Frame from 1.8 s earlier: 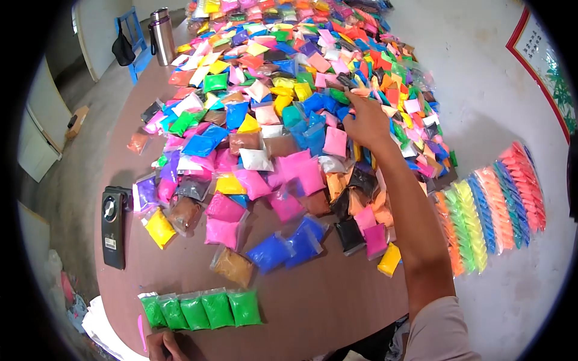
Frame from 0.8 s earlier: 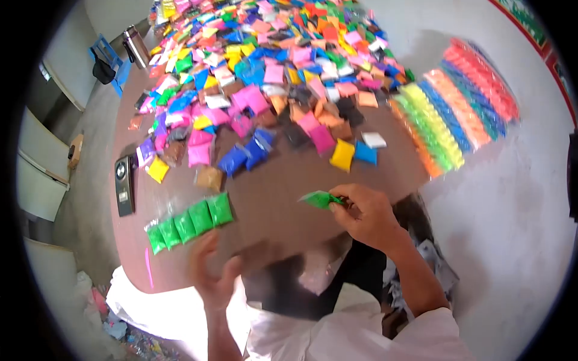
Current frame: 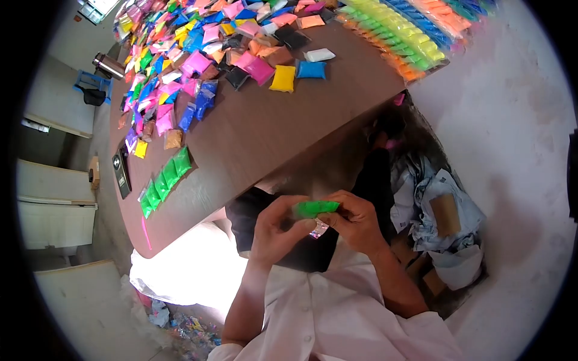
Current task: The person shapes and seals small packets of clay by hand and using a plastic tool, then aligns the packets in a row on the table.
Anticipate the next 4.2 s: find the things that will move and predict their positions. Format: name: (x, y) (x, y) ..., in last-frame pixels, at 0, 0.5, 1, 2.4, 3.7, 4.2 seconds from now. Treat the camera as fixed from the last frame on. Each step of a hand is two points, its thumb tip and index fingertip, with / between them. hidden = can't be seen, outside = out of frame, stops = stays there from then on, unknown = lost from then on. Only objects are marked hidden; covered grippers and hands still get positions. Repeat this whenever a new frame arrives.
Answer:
green clay packet: (315, 208) (314, 217) (315, 220) (324, 205) (315, 218) (314, 213)
pink plastic clay tool: (146, 233) (146, 233) (146, 233) (145, 227) (312, 210) (325, 217)
left hand: (308, 216)/(307, 204) (308, 219)/(307, 214) (306, 225)/(306, 217) (154, 234)/(149, 233) (301, 228)/(302, 222) (310, 230)/(310, 227)
right hand: (321, 216)/(319, 208) (319, 227)/(317, 216) (318, 228)/(315, 219) (331, 209)/(331, 201) (322, 222)/(321, 214) (322, 220)/(323, 212)

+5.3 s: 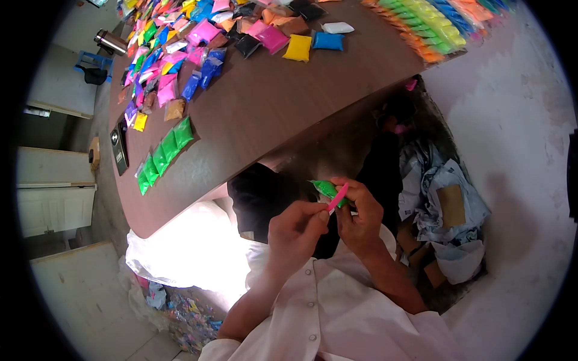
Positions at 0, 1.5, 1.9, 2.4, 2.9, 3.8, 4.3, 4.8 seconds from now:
green clay packet: (326, 190) (324, 201) (321, 206) (333, 201) (331, 197) (334, 199) stops
pink plastic clay tool: (337, 198) (305, 182) (311, 182) (311, 194) (333, 200) (323, 193) (330, 199) (320, 191)
left hand: (319, 210)/(320, 207) (296, 190)/(295, 190) (301, 193)/(301, 191) (303, 201)/(301, 199) (320, 209)/(321, 209) (319, 205)/(317, 206) (322, 206)/(319, 207) (315, 201)/(313, 201)
right hand: (336, 199)/(337, 190) (339, 213)/(331, 206) (334, 215)/(330, 193) (323, 211)/(321, 210) (324, 207)/(326, 214) (321, 207)/(326, 211) (323, 205)/(327, 210) (325, 206)/(330, 207)

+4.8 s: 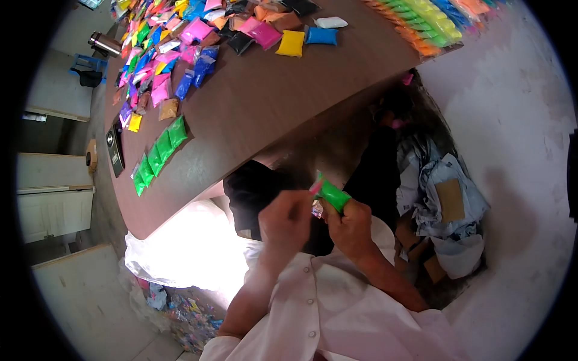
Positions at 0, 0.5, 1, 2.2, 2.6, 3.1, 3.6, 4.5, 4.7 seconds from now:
green clay packet: (332, 194) (325, 192) (332, 195) (328, 205) (325, 203) (351, 175) (309, 205) (314, 212) (305, 193)
pink plastic clay tool: (315, 188) (337, 204) (314, 194) (293, 181) (261, 146) (280, 74) stops
left hand: (310, 198)/(308, 198) (326, 211)/(324, 209) (305, 201)/(303, 201) (288, 192)/(287, 192) (252, 158)/(248, 156) (277, 143)/(269, 133) (295, 188)/(294, 191) (304, 197)/(306, 194) (296, 176)/(301, 175)
right hand: (321, 203)/(326, 203) (320, 206)/(326, 205) (323, 203)/(321, 211) (340, 209)/(335, 192) (335, 207)/(327, 189) (340, 187)/(333, 185) (321, 192)/(317, 186) (318, 195)/(317, 194) (308, 172)/(306, 170)

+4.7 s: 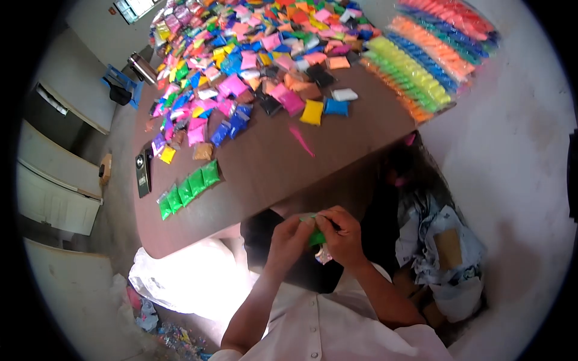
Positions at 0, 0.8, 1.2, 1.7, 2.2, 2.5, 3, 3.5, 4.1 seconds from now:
green clay packet: (316, 235) (259, 157) (265, 152) (266, 153) (266, 151) (270, 153) (273, 152) (273, 150) (276, 147)
left hand: (310, 221)/(314, 220) (259, 156)/(268, 159) (267, 157)/(271, 160) (264, 156)/(265, 163) (261, 144)/(263, 147) (261, 144)/(260, 151) (264, 149)/(261, 153) (264, 151)/(261, 152) (267, 155)/(264, 152)
right hand: (320, 218)/(318, 217) (265, 148)/(266, 148) (272, 144)/(272, 145) (273, 143)/(272, 145) (271, 142)/(270, 141) (280, 144)/(280, 142) (285, 143)/(282, 139) stops

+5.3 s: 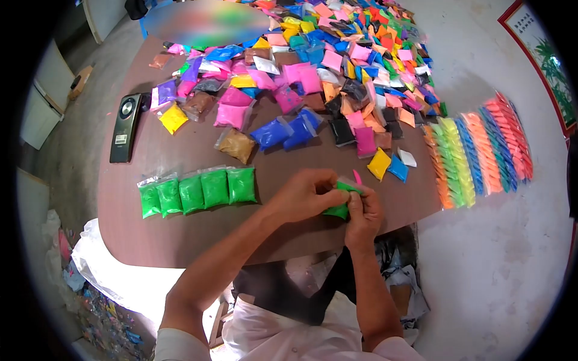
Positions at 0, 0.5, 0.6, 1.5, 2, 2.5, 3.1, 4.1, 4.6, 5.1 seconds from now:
green clay packet: (341, 199) (337, 204) (335, 204) (344, 183) (347, 180) (347, 186) (343, 193) (340, 199) (337, 199) (334, 198)
left hand: (344, 197)/(337, 197) (340, 189)/(337, 191) (336, 186)/(334, 188) (339, 193)/(336, 183) (336, 194)/(333, 188) (337, 195)/(333, 190) (337, 196)/(333, 193) (336, 195)/(334, 191) (337, 194)/(333, 190) (338, 190)/(336, 186)
right hand: (353, 194)/(349, 187) (349, 193)/(347, 188) (347, 194)/(344, 190) (347, 195)/(349, 181) (348, 193)/(348, 182) (350, 193)/(347, 182) (349, 194)/(347, 185) (350, 193)/(346, 186) (347, 195)/(348, 179) (336, 201)/(337, 190)

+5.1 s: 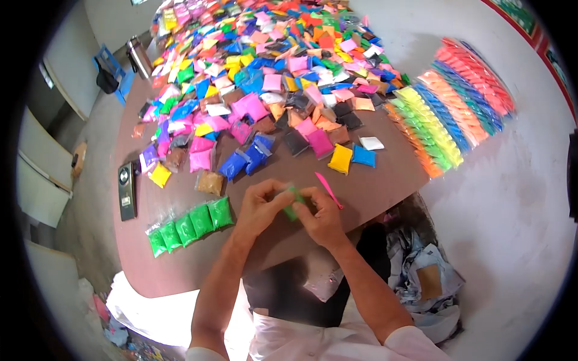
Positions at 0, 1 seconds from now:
green clay packet: (293, 203) (329, 280)
left hand: (292, 195)/(292, 192) (321, 281)/(318, 278)
right hand: (295, 205)/(296, 195) (332, 286)/(327, 282)

